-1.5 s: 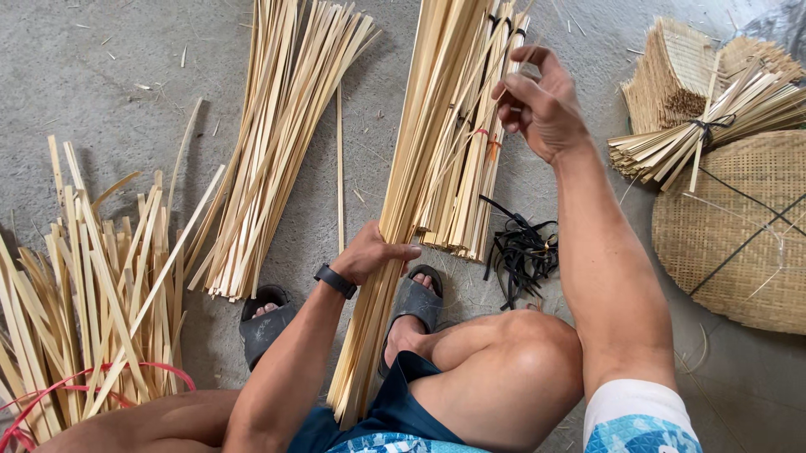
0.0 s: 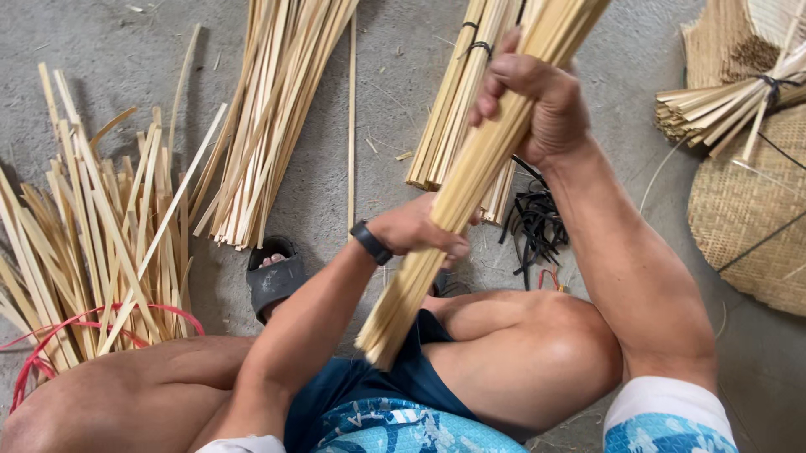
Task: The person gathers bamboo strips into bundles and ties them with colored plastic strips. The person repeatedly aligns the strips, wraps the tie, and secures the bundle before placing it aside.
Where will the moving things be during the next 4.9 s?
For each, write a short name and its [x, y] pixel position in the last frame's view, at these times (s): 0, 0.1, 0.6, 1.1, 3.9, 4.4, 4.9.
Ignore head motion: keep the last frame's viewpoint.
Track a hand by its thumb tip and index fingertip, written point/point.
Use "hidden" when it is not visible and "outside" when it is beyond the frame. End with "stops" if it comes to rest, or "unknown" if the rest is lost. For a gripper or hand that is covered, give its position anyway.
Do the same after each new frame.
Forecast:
bundle of bamboo strips: [485, 157] [500, 143] [631, 96] [580, 81] [405, 107] [477, 70] [396, 27]
single bamboo strip: [351, 123] [351, 123] [351, 123] [428, 46] hidden hidden hidden
left hand: [462, 250]/[472, 226] [464, 253]/[476, 214] [355, 211]/[349, 211] [395, 167]/[407, 153] [355, 160]/[361, 120] [418, 170]/[432, 83] [400, 100]/[397, 53]
right hand: [503, 56]/[505, 43] [525, 43]/[533, 39] [661, 35]/[675, 24] [591, 22]/[596, 13] unknown

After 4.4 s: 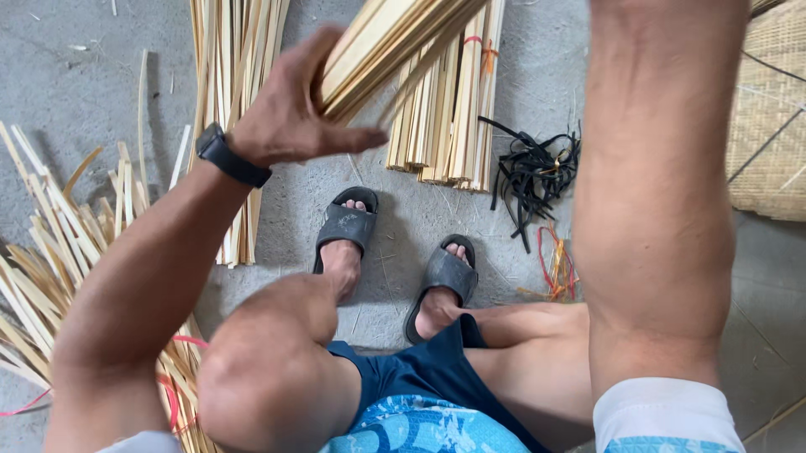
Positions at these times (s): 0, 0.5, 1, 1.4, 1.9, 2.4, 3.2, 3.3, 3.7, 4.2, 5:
bundle of bamboo strips: [409, 25] [326, 1] [311, 8] [349, 13] [416, 137] [422, 150] [386, 131] [383, 131] [398, 134] [435, 124] [400, 200]
red plastic tie: [544, 254] [544, 254] [544, 254] [544, 254] [544, 254] [544, 254] [552, 255] [553, 250] [503, 151] [378, 136] [381, 197]
left hand: [375, 141]/[368, 49] [352, 78]/[339, 29] [354, 59]/[317, 9] [359, 107]/[349, 85] [299, 306]/[304, 281] [366, 257]/[377, 248] [367, 229]/[359, 227] [368, 226]/[359, 224] [376, 225]/[366, 218] [387, 226]/[390, 204] [366, 212]/[373, 179]

